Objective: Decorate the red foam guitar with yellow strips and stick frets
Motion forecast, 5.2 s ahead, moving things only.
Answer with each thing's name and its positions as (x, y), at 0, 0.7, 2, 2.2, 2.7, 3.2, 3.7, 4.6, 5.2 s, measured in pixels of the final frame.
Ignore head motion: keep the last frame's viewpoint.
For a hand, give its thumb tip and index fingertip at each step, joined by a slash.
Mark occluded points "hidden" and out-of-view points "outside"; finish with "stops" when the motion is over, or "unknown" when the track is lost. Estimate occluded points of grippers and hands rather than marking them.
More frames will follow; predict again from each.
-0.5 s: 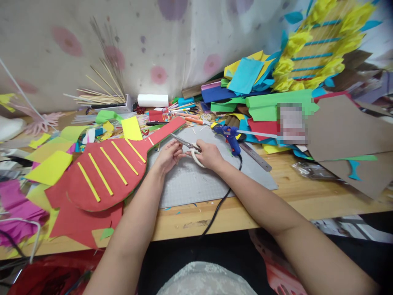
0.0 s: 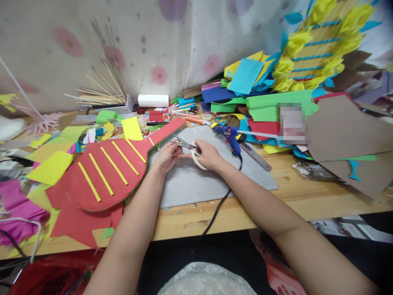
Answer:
red foam guitar with yellow strips: (117, 169) (117, 169) (117, 169) (117, 169) (117, 169) (117, 169) (117, 169) (112, 162) (111, 162)
white-handled scissors: (194, 151) (194, 151) (194, 149) (194, 151) (194, 149) (201, 143) (206, 144) stops
short wooden stick piece: (151, 141) (151, 141) (151, 141) (151, 141) (151, 141) (151, 141) (151, 141) (155, 148) (155, 149)
short wooden stick piece: hidden hidden hidden hidden (177, 142) (172, 139) (183, 146) (177, 138) (167, 146)
left hand: (182, 142)/(179, 145) (181, 141)/(179, 147) (180, 139)/(178, 148) (181, 141)/(176, 150) (179, 140)/(178, 149) (174, 139)/(175, 138) (182, 150)/(182, 141) (156, 156)/(157, 142) (160, 156)/(156, 147)
right hand: (187, 154)/(195, 152) (188, 155)/(196, 152) (187, 154)/(195, 152) (187, 156)/(195, 153) (190, 151)/(197, 151) (205, 148)/(207, 142) (188, 152)/(184, 150) (178, 144)/(174, 135) (167, 151)/(165, 143)

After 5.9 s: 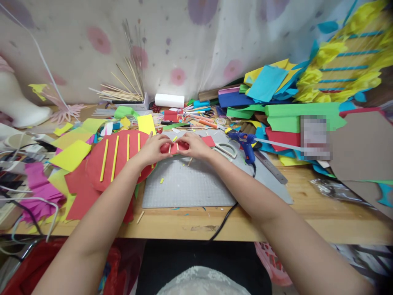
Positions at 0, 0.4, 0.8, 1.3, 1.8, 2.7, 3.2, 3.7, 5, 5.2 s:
short wooden stick piece: (170, 149) (166, 146) (162, 144) (167, 150) stops
short wooden stick piece: (177, 147) (179, 141) (181, 135) (182, 145) (178, 146) (177, 147) (178, 147) (188, 144) (176, 147) (176, 147)
left hand: (172, 155)/(173, 147) (149, 130)/(142, 123) (165, 148)/(163, 139) (171, 155)/(169, 147) (171, 154)/(168, 146) (171, 155)/(168, 144) (161, 141)/(158, 131) (153, 132)/(154, 127) (163, 148)/(174, 147) (166, 151)/(179, 152)
right hand: (178, 151)/(176, 144) (166, 141)/(165, 142) (180, 135)/(181, 129) (183, 150)/(181, 142) (179, 151)/(176, 144) (177, 152)/(175, 144) (176, 152)/(175, 142) (184, 151)/(182, 142) (176, 151)/(170, 136) (175, 152)/(171, 135)

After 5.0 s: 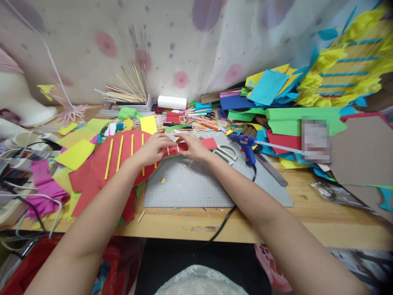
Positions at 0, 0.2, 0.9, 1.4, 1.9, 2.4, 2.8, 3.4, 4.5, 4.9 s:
short wooden stick piece: (178, 148) (178, 148) (178, 150) (178, 150) (178, 150) (178, 149) (178, 150) (178, 149) (175, 142) (173, 134)
short wooden stick piece: (190, 164) (190, 164) (191, 162) (185, 146) (186, 146) (186, 146) (186, 147) (186, 147) (183, 138) (180, 131)
left hand: (165, 149)/(176, 148) (167, 152)/(181, 153) (162, 152)/(179, 152) (163, 152)/(179, 152) (164, 151)/(179, 152) (163, 152)/(179, 152) (164, 151)/(179, 151) (164, 151)/(179, 151) (175, 148)/(179, 139) (173, 141)/(176, 132)
right hand: (177, 152)/(172, 137) (177, 153)/(173, 136) (189, 167)/(193, 159) (186, 150)/(184, 139) (187, 150)/(183, 140) (187, 149)/(184, 139) (209, 133)/(203, 127) (199, 138)/(199, 135) (202, 137)/(196, 122) (211, 147)/(205, 144)

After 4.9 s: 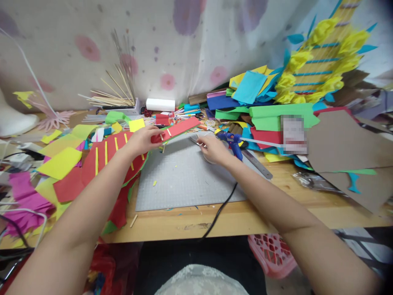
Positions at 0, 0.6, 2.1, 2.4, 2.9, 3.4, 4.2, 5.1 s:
short wooden stick piece: (163, 149) (165, 150) (180, 149) (176, 150) (178, 150) (173, 151) stops
short wooden stick piece: (162, 137) (161, 138) (167, 152) (167, 152) (167, 152) (165, 152) stops
short wooden stick piece: (169, 133) (169, 134) (178, 150) (174, 151) (174, 150) hidden hidden (182, 149)
left hand: (163, 143)/(165, 134) (163, 144)/(165, 136) (166, 156)/(172, 147) (166, 156)/(170, 147) (162, 158)/(164, 146) (161, 158)/(163, 145) (160, 158)/(165, 153) (160, 158)/(166, 153)
right hand: (200, 147)/(195, 144) (164, 157)/(164, 150) (181, 154)/(176, 139) (178, 154)/(172, 140) (174, 157)/(170, 141) (168, 157)/(163, 142) (200, 155)/(194, 145) (186, 152)/(175, 139)

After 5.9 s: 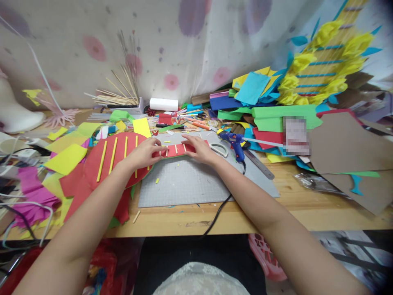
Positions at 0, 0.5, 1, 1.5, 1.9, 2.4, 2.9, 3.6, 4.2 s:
red foam guitar with yellow strips: (125, 157) (125, 157) (124, 160) (124, 159) (120, 157) (119, 155) stops
short wooden stick piece: (176, 149) (176, 149) (176, 149) hidden hidden hidden hidden (167, 152) (167, 152)
short wooden stick piece: (167, 152) (167, 152) hidden hidden hidden hidden hidden (176, 148) (176, 148)
left hand: (163, 156)/(168, 152) (162, 156)/(168, 151) (175, 163)/(174, 137) (178, 157)/(179, 145) (173, 152)/(173, 140) (171, 147)/(174, 138) (171, 152)/(179, 141) (154, 150)/(160, 136) (156, 145)/(159, 135)
right hand: (185, 153)/(180, 135) (186, 153)/(180, 135) (190, 154)/(185, 135) (188, 157)/(182, 145) (182, 152)/(177, 145) (182, 154)/(182, 150) (196, 133)/(194, 134) (200, 131)/(197, 129) (185, 122)/(184, 124)

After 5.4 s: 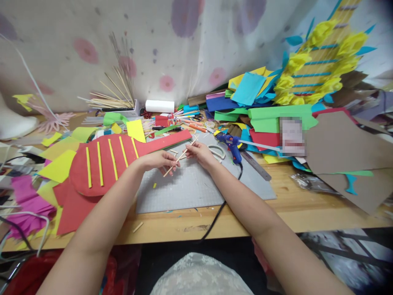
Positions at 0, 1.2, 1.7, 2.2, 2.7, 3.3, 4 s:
long wooden stick: (179, 158) (192, 145) (181, 151) (182, 156) (185, 155) stops
left hand: (180, 165)/(179, 167) (166, 150)/(164, 138) (158, 132)/(159, 134) (168, 139)/(171, 136) (168, 140)/(173, 137) (169, 141)/(173, 138) (181, 140)/(186, 139)
right hand: (184, 145)/(189, 148) (193, 146)/(191, 145) (179, 148)/(181, 150) (180, 149)/(180, 149) (179, 144)/(180, 149) (179, 144)/(180, 147) (181, 139)/(181, 146)

